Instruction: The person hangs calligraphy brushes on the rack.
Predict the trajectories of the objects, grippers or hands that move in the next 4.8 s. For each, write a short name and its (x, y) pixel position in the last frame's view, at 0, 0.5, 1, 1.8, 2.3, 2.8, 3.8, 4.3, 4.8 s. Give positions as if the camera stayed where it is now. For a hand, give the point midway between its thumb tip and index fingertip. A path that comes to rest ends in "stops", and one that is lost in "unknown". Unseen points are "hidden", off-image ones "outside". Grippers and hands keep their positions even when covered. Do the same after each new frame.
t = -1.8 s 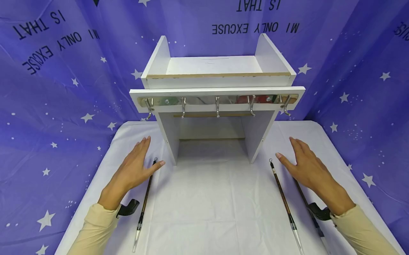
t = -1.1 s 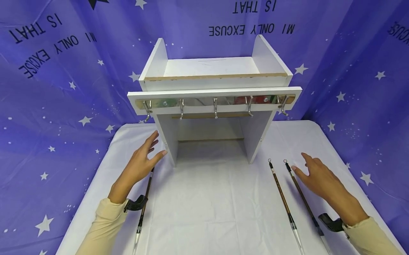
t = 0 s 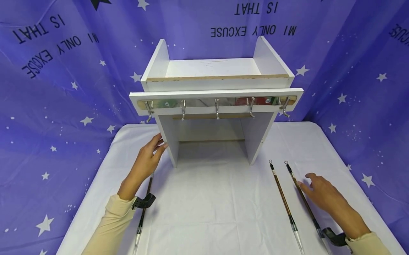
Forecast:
brown calligraphy brush with black ends: (307, 205) (307, 205) (305, 204) (305, 204) (306, 204) (306, 203) (306, 187) (307, 177) (304, 174)
right hand: (304, 180) (302, 188) (302, 190) (302, 190) (301, 190) (301, 190) (301, 174) (305, 164) (302, 161)

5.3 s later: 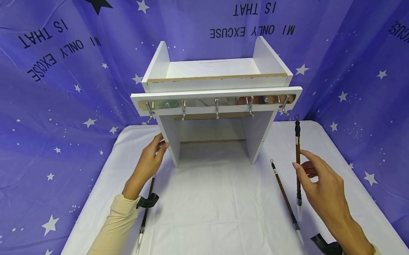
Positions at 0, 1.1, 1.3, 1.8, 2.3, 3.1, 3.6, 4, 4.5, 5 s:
brown calligraphy brush with black ends: (298, 169) (272, 162) (268, 161) (260, 162) (258, 163) (251, 158) (248, 152) (247, 148) (245, 144) (245, 143)
right hand: (298, 159) (271, 155) (267, 156) (259, 156) (256, 157) (250, 153) (248, 150) (247, 148) (244, 144) (243, 143)

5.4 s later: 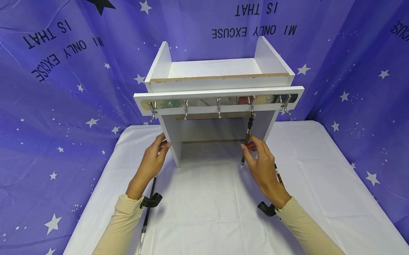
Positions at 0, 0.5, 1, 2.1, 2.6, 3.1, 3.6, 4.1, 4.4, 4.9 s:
brown calligraphy brush with white label: (280, 178) (280, 178) (280, 178) (280, 178) (280, 178) (280, 178) (280, 178) (280, 204) stops
right hand: (245, 143) (246, 144) (266, 145) (299, 163) (289, 171) (284, 177) (283, 180) (280, 182) (278, 185) (277, 187)

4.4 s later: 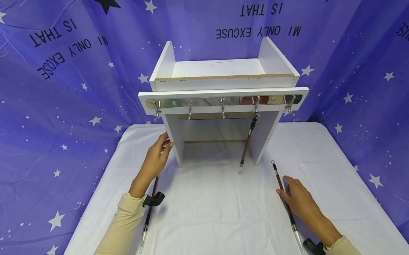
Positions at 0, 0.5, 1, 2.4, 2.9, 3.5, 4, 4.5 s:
brown calligraphy brush with white label: (288, 205) (288, 206) (288, 206) (290, 181) (299, 168) (298, 155) (276, 151) (249, 153)
right hand: (281, 186) (279, 188) (281, 188) (289, 163) (304, 151) (303, 144) (277, 143) (249, 146)

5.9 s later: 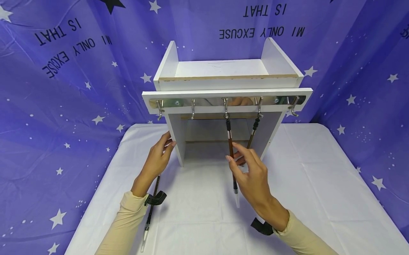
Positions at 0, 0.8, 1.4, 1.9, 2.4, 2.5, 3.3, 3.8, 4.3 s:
brown calligraphy brush with white label: (233, 161) (229, 156) (225, 150) (222, 144) stops
right hand: (230, 152) (226, 150) (223, 147) (220, 143) (221, 142) (221, 142) (226, 144) (264, 140) (286, 135)

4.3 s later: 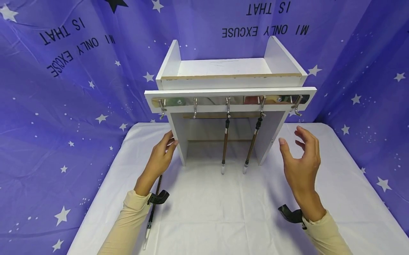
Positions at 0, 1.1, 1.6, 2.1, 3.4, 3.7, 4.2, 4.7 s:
left hand: (175, 136) (175, 135) (175, 136) (170, 137) (157, 179) (158, 181) stops
right hand: (289, 135) (271, 137) stops

